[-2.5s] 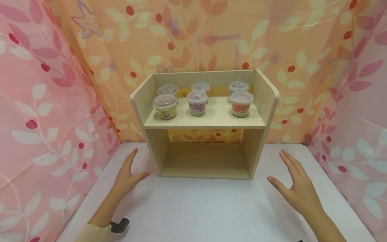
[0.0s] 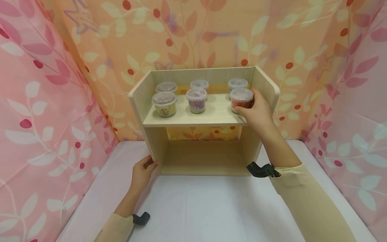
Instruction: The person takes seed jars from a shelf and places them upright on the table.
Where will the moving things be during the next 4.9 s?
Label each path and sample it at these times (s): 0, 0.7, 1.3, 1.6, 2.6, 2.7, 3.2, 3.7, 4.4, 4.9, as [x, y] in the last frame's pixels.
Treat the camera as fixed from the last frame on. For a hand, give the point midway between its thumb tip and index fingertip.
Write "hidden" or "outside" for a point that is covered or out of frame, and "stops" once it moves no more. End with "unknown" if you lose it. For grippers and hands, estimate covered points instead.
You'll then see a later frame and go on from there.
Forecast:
seed jar with red label: [241, 101] [237, 105] [241, 127] [241, 138] [237, 166] [237, 168] [236, 173] [236, 176] [235, 179] [235, 179]
right hand: [240, 99] [237, 101] [241, 124] [241, 137] [237, 167] [237, 168] [235, 173] [236, 176] [236, 179] [239, 176]

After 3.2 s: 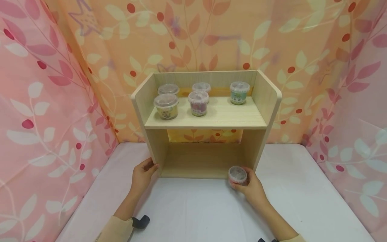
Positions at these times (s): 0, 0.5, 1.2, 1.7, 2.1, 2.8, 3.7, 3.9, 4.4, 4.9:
right hand: [236, 177] [237, 179] [237, 183] [240, 180] [244, 164] [243, 103] [241, 85] stops

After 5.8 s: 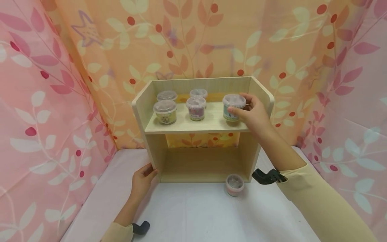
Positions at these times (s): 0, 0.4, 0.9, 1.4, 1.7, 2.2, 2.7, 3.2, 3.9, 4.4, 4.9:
seed jar with green label: [233, 107] [239, 116] [244, 139] [246, 164] [247, 177] [244, 195] [240, 204] stops
right hand: [234, 100] [239, 111] [245, 134] [246, 162] [248, 176] [244, 194] [241, 203] [241, 205] [253, 159] [240, 121] [215, 104]

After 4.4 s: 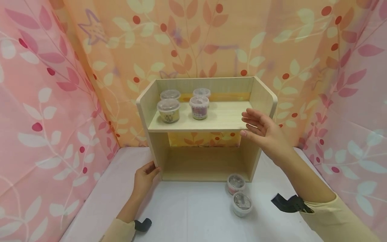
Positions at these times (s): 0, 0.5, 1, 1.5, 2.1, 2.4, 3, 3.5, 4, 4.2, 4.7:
seed jar with purple label: [199, 108] [199, 108] [199, 108] [198, 107] [196, 108] [199, 108] [205, 114] [207, 130] [205, 145] [206, 150] [204, 161]
right hand: [243, 121] [218, 103] [206, 101] [199, 102] [196, 103] [199, 101] [206, 110] [209, 126] [207, 143] [207, 148] [205, 160]

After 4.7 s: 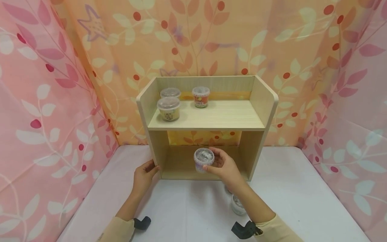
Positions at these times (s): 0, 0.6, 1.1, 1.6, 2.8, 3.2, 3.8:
seed jar with purple label: [204, 160] [200, 174] [200, 179] stops
right hand: [205, 159] [201, 173] [201, 179] [203, 181] [214, 126] [216, 94] [204, 87]

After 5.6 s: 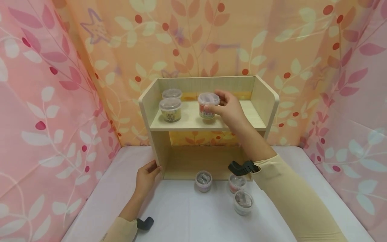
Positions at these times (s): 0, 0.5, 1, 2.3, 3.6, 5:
seed jar with red flower label: [208, 106] [210, 119] [209, 141] [208, 184] [205, 201] [204, 203]
right hand: [209, 98] [212, 113] [211, 136] [209, 183] [205, 201] [196, 121]

